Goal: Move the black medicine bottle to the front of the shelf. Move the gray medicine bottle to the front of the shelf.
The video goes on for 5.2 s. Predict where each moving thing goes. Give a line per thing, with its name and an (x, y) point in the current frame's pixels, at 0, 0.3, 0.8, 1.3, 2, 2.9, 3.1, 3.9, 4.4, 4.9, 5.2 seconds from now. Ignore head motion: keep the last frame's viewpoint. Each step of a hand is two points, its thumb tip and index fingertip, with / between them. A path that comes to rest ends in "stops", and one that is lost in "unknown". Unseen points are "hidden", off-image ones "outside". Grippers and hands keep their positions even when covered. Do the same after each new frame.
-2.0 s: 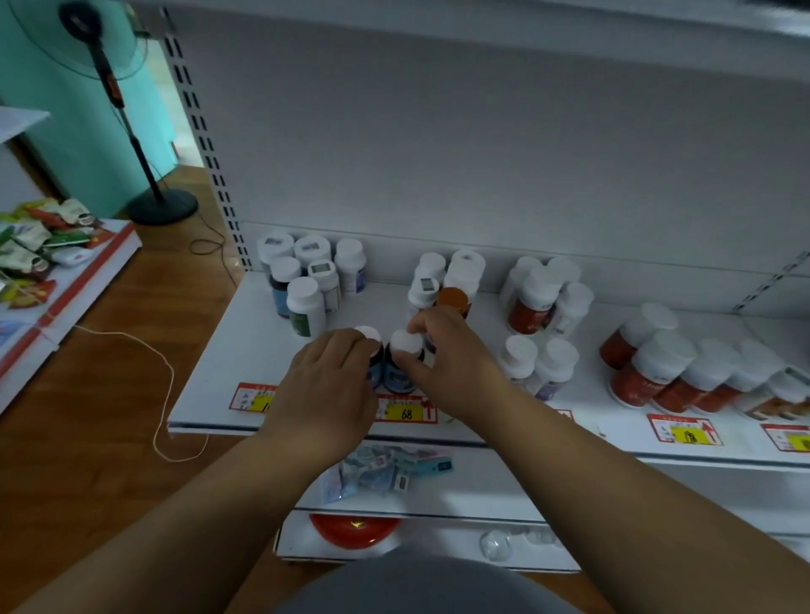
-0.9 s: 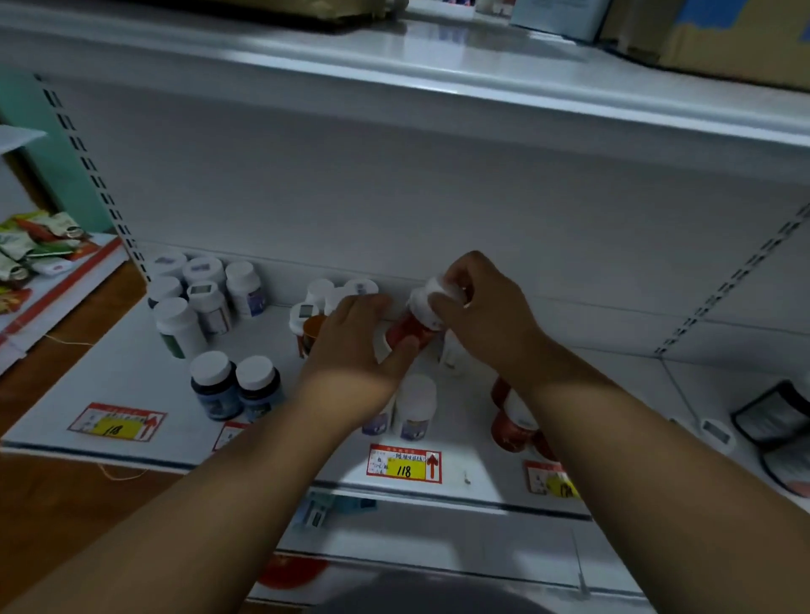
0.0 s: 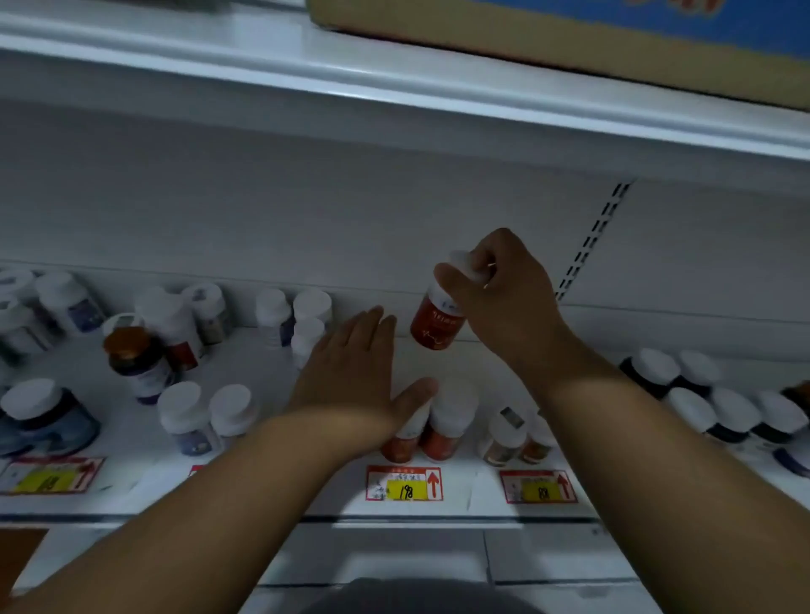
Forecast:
white bottle with red label: (444, 306) (412, 348) (408, 359) (390, 341) hidden hidden hidden (406, 358) stops
small white bottle with blue label: (306, 342) (306, 342) (306, 342) (306, 342) (299, 351) (277, 384) (264, 390) (279, 422) (287, 418) stops
white jar with gold label: (314, 306) (314, 306) (314, 306) (314, 306) (314, 306) (314, 306) (314, 306) (314, 306) (315, 321) (315, 320) (255, 322)
left hand: (434, 372)/(392, 301) (442, 390)/(392, 322) (431, 421)/(387, 322) (433, 391)/(374, 308) (201, 417)/(192, 380) (149, 382)/(221, 386) (172, 380)/(209, 391) (227, 452)/(239, 392) (226, 401)/(237, 360) (231, 352)/(234, 307) (180, 361)/(191, 296)
right hand: (443, 264)/(477, 269) (395, 339)/(422, 335) (396, 347)/(413, 344) (376, 319)/(389, 319) (290, 326)/(301, 313) (244, 300)/(255, 319) (250, 336)/(279, 331) (269, 405)/(268, 381) (292, 308)/(307, 294) (304, 309)/(322, 290) (212, 257)/(248, 272)

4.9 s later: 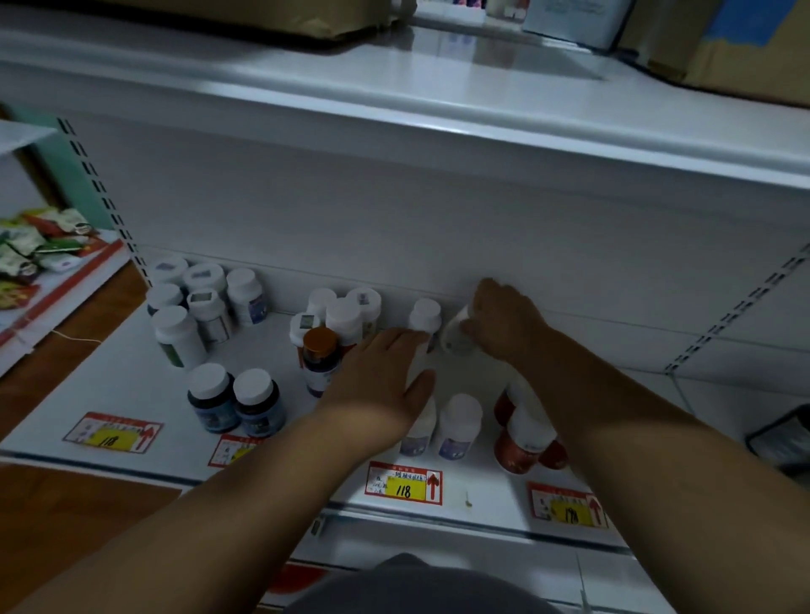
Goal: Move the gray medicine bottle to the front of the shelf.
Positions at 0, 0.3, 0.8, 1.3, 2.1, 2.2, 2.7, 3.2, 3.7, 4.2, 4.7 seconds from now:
white jar with gold label: (459, 330) (462, 340) (452, 404) (296, 380) (104, 379) (107, 380) (95, 373) stops
small white bottle with blue label: (424, 320) (424, 320) (424, 320) (424, 320) (424, 320) (424, 320) (424, 320) (424, 320) (416, 329) (402, 337) (376, 373)
left hand: (435, 365)/(430, 321) (455, 382)/(430, 314) (412, 448)/(433, 431) (273, 461)/(273, 384) (54, 421)/(64, 346) (61, 420)/(71, 346) (41, 396)/(44, 324) (165, 381)/(174, 309) (365, 371)/(355, 319) (372, 413)/(377, 374) (363, 470)/(389, 424)
right hand: (464, 322)/(480, 305) (468, 284)/(484, 297) (450, 360)/(439, 343) (279, 348)/(278, 329) (54, 378)/(65, 351) (55, 376)/(67, 350) (31, 372)/(55, 345) (236, 325)/(241, 315) (410, 324)/(424, 305) (389, 300)/(431, 312) (355, 368)/(386, 355)

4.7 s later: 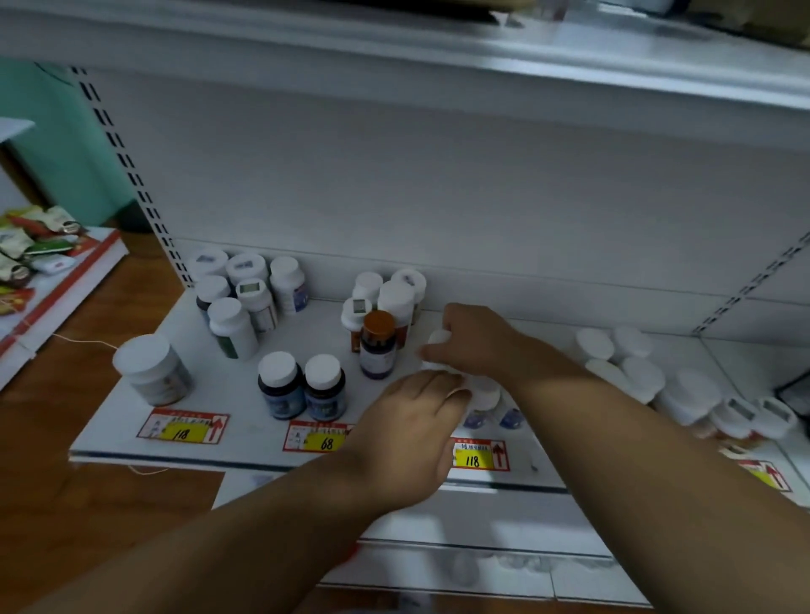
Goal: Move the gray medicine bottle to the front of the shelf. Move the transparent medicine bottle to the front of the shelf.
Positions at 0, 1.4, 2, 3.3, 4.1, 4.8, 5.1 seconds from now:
purple bottle with orange cap: (377, 344) (369, 309) (779, 599) outside outside outside outside
left hand: (445, 442)/(462, 397) (331, 353)/(320, 303) outside/(733, 558) outside outside outside outside
right hand: (416, 347)/(444, 332) (370, 288)/(391, 279) outside/(808, 523) outside outside outside outside

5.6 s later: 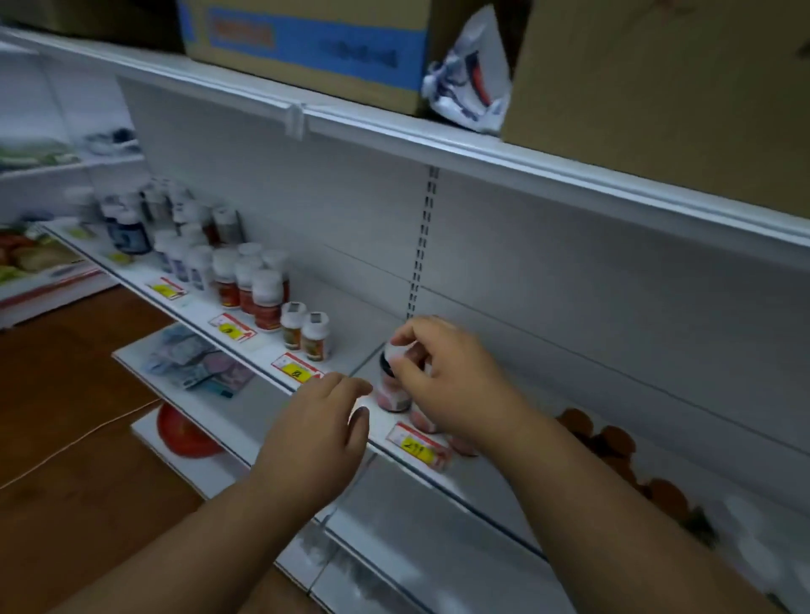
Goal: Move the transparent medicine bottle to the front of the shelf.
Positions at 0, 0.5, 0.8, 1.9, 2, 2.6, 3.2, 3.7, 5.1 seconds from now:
white jar with gold label: (227, 225) (227, 225) (227, 225) (221, 218) (222, 208) (126, 175) (100, 319) (141, 378) outside
left hand: (364, 407)/(370, 390) (90, 324)/(100, 310) (105, 260)/(110, 247) (120, 184)/(133, 182) (121, 182)/(133, 177) (76, 143)/(107, 167) (74, 283)/(131, 315) (99, 385)/(183, 391) outside/(17, 182)
right hand: (392, 354)/(388, 342) (81, 278)/(92, 266) (121, 215)/(137, 204) (206, 211)/(217, 207) (203, 194)/(224, 191) (111, 148)/(128, 151) (116, 297)/(131, 291) (161, 355)/(184, 357) (21, 166)/(33, 161)

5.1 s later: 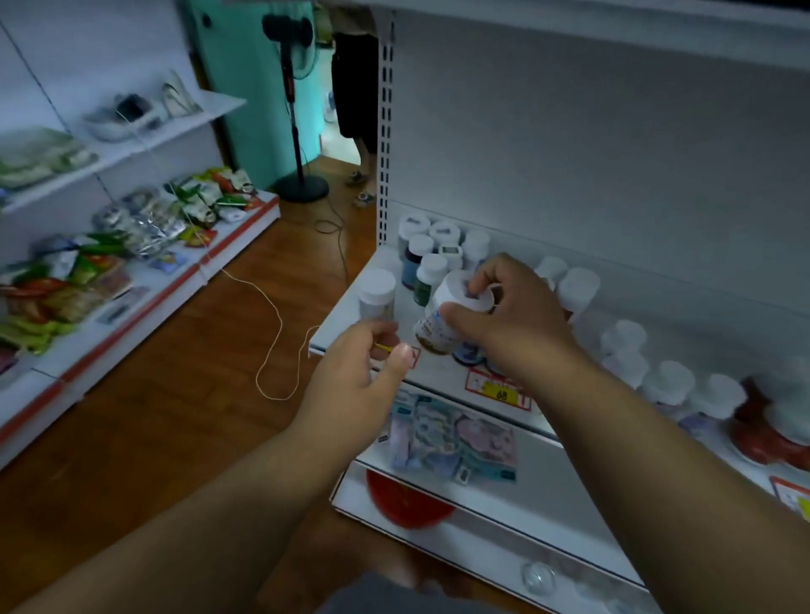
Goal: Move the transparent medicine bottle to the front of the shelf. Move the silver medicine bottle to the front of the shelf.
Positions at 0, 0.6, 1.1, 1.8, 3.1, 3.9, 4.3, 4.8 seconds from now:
white jar with gold label: (449, 313) (403, 308) (399, 308) hidden (399, 307) stops
small white bottle with orange label: (532, 300) (532, 300) (532, 300) (528, 297) (486, 309) outside outside outside
left hand: (409, 344)/(399, 323) (362, 311)/(379, 274) (353, 306)/(376, 274) (441, 284)/(451, 265) (489, 326)/(485, 297) outside outside outside
right hand: (444, 304)/(472, 292) (387, 302)/(406, 290) (385, 305)/(399, 292) (535, 277)/(538, 279) (488, 252)/(507, 283) outside outside outside

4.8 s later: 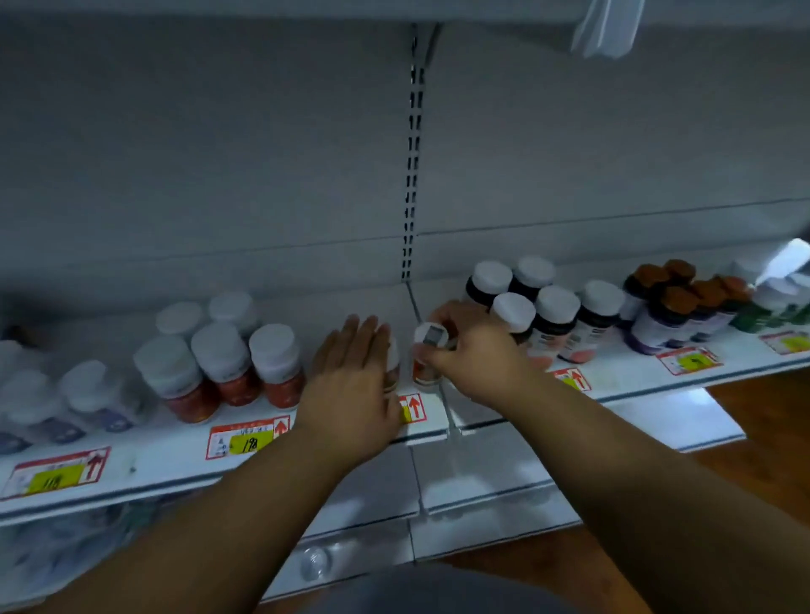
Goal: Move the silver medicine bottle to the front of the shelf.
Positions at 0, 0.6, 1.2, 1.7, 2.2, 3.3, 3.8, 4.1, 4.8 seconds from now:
white bottle with red label: outside outside outside outside outside outside (141, 525) (225, 413) (288, 277)
left hand: (387, 398)/(379, 335) (389, 394)/(380, 328) (85, 516)/(59, 460) outside outside outside outside (78, 503)/(152, 462) (220, 341)/(206, 290)
right hand: (417, 348)/(435, 334) (399, 347)/(410, 319) outside outside outside outside outside (134, 353)/(109, 373) (244, 223)/(252, 224)

